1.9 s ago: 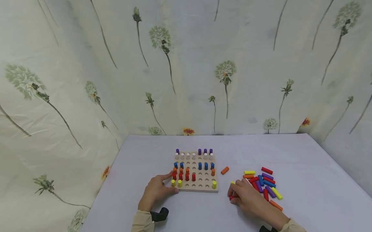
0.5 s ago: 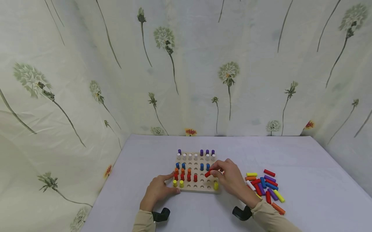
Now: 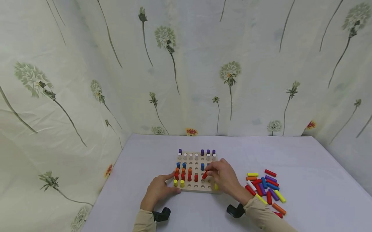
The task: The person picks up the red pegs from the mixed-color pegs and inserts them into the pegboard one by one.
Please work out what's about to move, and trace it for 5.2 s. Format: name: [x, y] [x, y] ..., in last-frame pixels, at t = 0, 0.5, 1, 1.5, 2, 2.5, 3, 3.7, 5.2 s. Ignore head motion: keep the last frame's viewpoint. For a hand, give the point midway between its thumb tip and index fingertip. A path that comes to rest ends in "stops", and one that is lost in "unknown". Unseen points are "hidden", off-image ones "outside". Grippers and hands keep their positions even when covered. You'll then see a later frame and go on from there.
red peg: hidden hidden hidden hidden hidden [240, 194] [240, 194] [236, 194] [225, 178]
right hand: [213, 170] [210, 173] [207, 175] [207, 176] [206, 176] [220, 173] [245, 188] [240, 194] [231, 176]

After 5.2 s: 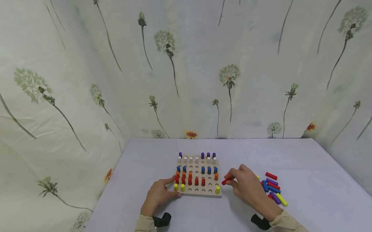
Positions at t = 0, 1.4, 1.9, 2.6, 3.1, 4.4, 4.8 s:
red peg: [226, 181] [211, 182] stops
right hand: [232, 179] [216, 178] [216, 179] [214, 180] [212, 177] [248, 193] [246, 197]

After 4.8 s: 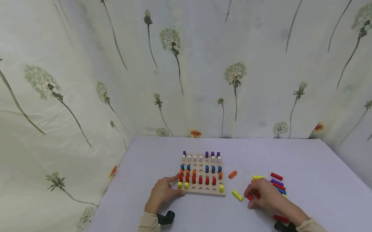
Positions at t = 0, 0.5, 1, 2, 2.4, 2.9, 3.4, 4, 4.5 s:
red peg: [250, 197] [250, 197] [247, 189] [225, 180] [221, 181] stops
right hand: [250, 197] [252, 197] [249, 187] [232, 174] [225, 177] [223, 180] [224, 181] [229, 177] [263, 171]

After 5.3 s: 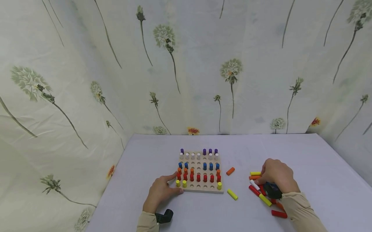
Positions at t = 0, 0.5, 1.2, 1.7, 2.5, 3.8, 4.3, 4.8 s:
red peg: [259, 182] [258, 182] [258, 179] [254, 174] [224, 165] [183, 160] [180, 157] [181, 158]
right hand: [264, 177] [264, 178] [262, 178] [258, 170] [229, 160] [190, 157] [186, 158] [186, 158]

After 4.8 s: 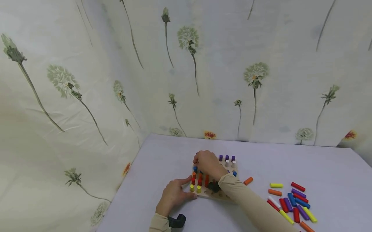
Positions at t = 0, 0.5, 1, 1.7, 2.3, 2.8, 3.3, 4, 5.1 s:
red peg: [273, 205] [273, 205] [273, 205] [273, 205] [269, 207] [265, 205] [261, 197] [239, 171] [212, 160]
right hand: [201, 163] [203, 163] [221, 163] [268, 192] [269, 204] [266, 204] [259, 195] [244, 165] [219, 155]

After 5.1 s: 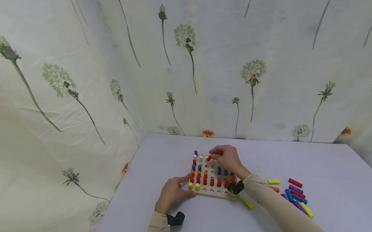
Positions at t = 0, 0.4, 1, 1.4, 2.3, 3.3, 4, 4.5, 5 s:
red peg: [210, 158] [203, 159] [202, 161] stops
right hand: [217, 153] [211, 157] [208, 159] [207, 160] [205, 161] [210, 158] [279, 166] [301, 181] [303, 179]

